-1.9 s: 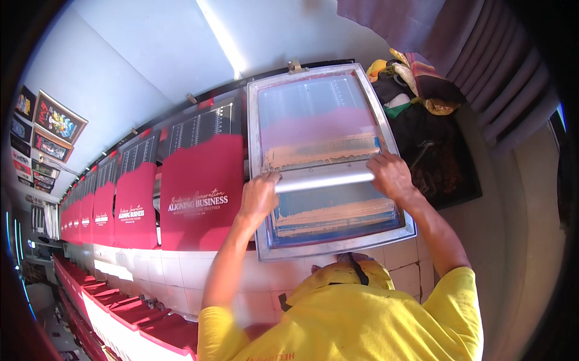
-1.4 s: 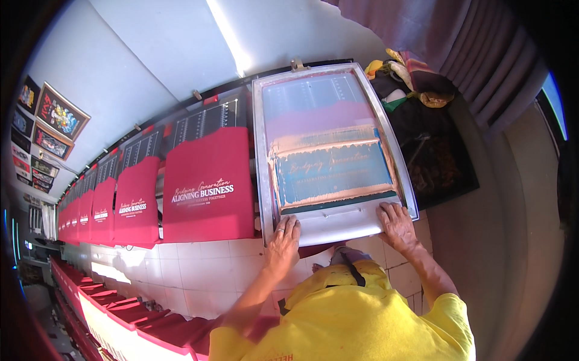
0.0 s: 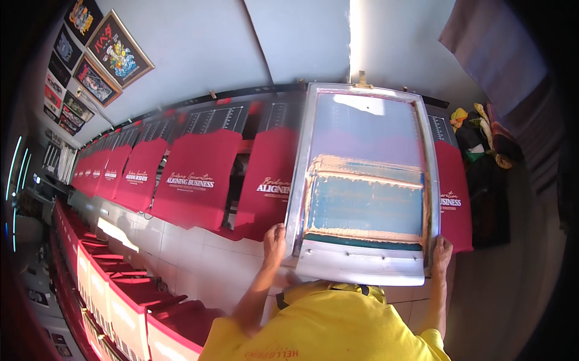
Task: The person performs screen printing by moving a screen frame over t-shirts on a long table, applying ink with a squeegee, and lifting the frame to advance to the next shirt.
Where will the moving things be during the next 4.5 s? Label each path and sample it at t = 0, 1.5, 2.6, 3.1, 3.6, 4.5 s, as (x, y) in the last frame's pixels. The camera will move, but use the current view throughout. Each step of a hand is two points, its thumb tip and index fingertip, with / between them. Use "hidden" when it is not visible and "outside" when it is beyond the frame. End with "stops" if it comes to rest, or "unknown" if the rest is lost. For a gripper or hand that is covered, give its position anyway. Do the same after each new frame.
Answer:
aluminium screen printing frame: (365, 173) (304, 168) stops
squeegee with metal handle: (361, 262) (298, 244) (294, 244) (301, 180) (293, 238) (295, 247)
left hand: (282, 224)/(283, 227) (232, 210)/(234, 212) (246, 242)/(253, 230) (254, 174)/(261, 169) (243, 239)/(251, 226) (229, 213)/(231, 216)
right hand: (441, 238)/(438, 246) (380, 220)/(379, 222) (344, 261)/(344, 245) (352, 183)/(350, 179) (344, 251)/(342, 240) (376, 223)/(377, 220)

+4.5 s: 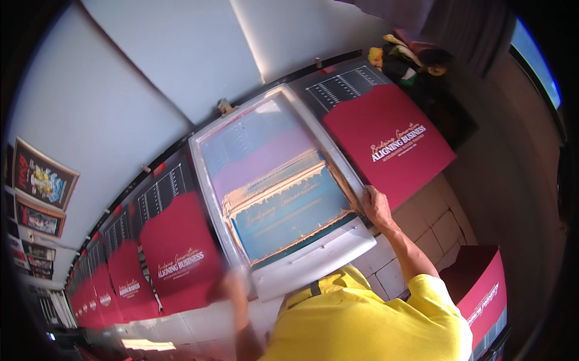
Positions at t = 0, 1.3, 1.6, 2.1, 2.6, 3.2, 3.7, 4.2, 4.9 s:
aluminium screen printing frame: (274, 183) (178, 239) stops
squeegee with metal handle: (313, 260) (206, 304) (206, 300) (207, 300) (190, 306) (177, 286) (174, 251) (173, 247) (189, 296)
left hand: (233, 269)/(236, 271) (157, 295)/(164, 299) (157, 293)/(164, 296) (163, 294)/(166, 298) (158, 316)/(164, 319) (204, 314)/(213, 319) (202, 317)/(208, 324) (203, 317)/(208, 324) (198, 317)/(205, 322)
right hand: (367, 193)/(365, 189) (249, 259)/(253, 253) (247, 255)/(251, 247) (249, 257)/(250, 250) (211, 311)/(202, 293) (189, 286)/(185, 283) (185, 251)/(181, 248) (184, 246)/(180, 242) (200, 295)/(197, 291)

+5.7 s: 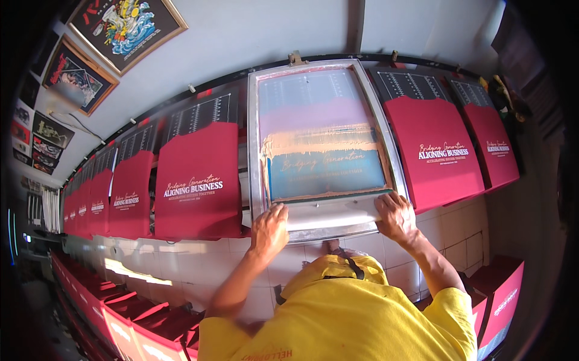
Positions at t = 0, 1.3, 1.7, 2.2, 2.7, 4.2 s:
aluminium screen printing frame: (321, 144) (321, 144) (321, 144) (319, 144) (318, 143) (201, 161)
squeegee with metal handle: (331, 213) (331, 224) (330, 224) (334, 230) (335, 229) (211, 236)
left hand: (279, 226)/(284, 207) (280, 239)/(286, 221) (281, 243)/(286, 220) (251, 211)/(250, 211) (254, 210)/(253, 210) (161, 214)/(164, 218)
right hand: (381, 214)/(381, 205) (372, 231)/(374, 216) (358, 243)/(371, 216) (404, 186)/(404, 180) (405, 181)/(404, 177) (276, 195)/(278, 191)

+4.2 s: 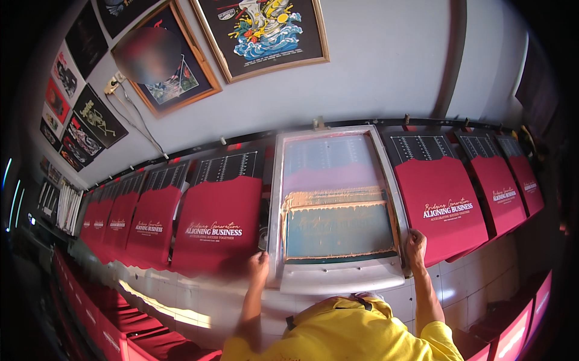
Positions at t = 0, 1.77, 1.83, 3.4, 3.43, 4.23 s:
squeegee with metal handle: (342, 275) (337, 259) (335, 247) (338, 276) (338, 275) (334, 283)
left hand: (266, 251)/(266, 256) (286, 262)/(291, 256) (287, 251)/(291, 246) (265, 262)/(259, 250) (265, 261)/(259, 251) (261, 258)/(264, 256)
right hand: (411, 233)/(409, 230) (385, 260)/(382, 249) (384, 248)/(381, 239) (403, 246)/(409, 238) (403, 245)/(408, 238) (413, 244)/(409, 255)

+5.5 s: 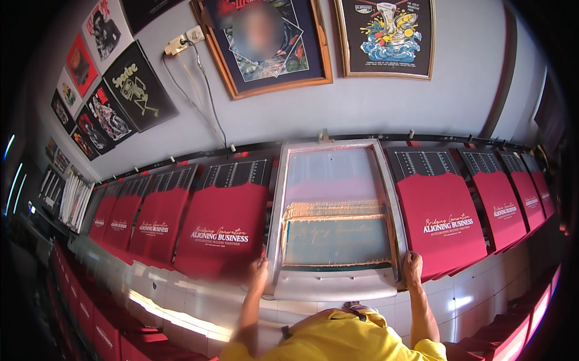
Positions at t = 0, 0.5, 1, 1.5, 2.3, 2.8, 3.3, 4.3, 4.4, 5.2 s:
squeegee with metal handle: (335, 283) (335, 286) (334, 285) (334, 250) (331, 220) (330, 208) (337, 272) (334, 278) (333, 262) (332, 278)
left hand: (266, 259)/(267, 263) (266, 261)/(264, 261) (306, 314)/(311, 318) (330, 297)/(340, 304) (330, 302)/(331, 312) (329, 303)/(331, 313) (326, 305)/(331, 303) (287, 276)/(293, 269) (287, 264)/(293, 258) (285, 280)/(291, 272)
right hand: (408, 252)/(405, 256) (405, 252)/(402, 256) (355, 301)/(346, 280) (350, 255)/(351, 250) (348, 224)/(348, 220) (345, 211)/(345, 203) (357, 274)/(355, 267) (376, 281)/(376, 273) (376, 268)/(375, 262) (378, 281)/(376, 273)

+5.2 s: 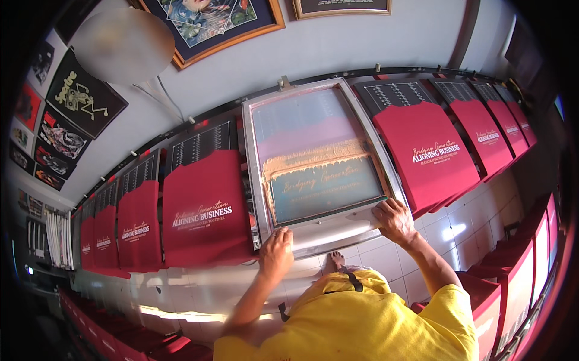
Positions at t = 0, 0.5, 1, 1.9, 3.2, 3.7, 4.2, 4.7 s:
aluminium screen printing frame: (317, 162) (317, 162) (313, 164) (238, 187) (204, 190) (197, 194) stops
squeegee with metal handle: (333, 227) (339, 234) (337, 239) (259, 269) (222, 260) (222, 259) (220, 253) (219, 258)
left hand: (285, 242)/(289, 231) (293, 255)/(287, 235) (253, 229)/(254, 237) (191, 252)/(195, 253) (171, 243)/(174, 245) (164, 246)/(166, 244) (177, 265)/(179, 253) (177, 259)/(178, 252)
right hand: (381, 220)/(378, 212) (374, 232)/(379, 211) (397, 186)/(397, 190) (336, 218)/(337, 225) (285, 220)/(287, 225) (270, 227)/(276, 220) (248, 255)/(238, 245) (246, 252)/(239, 242)

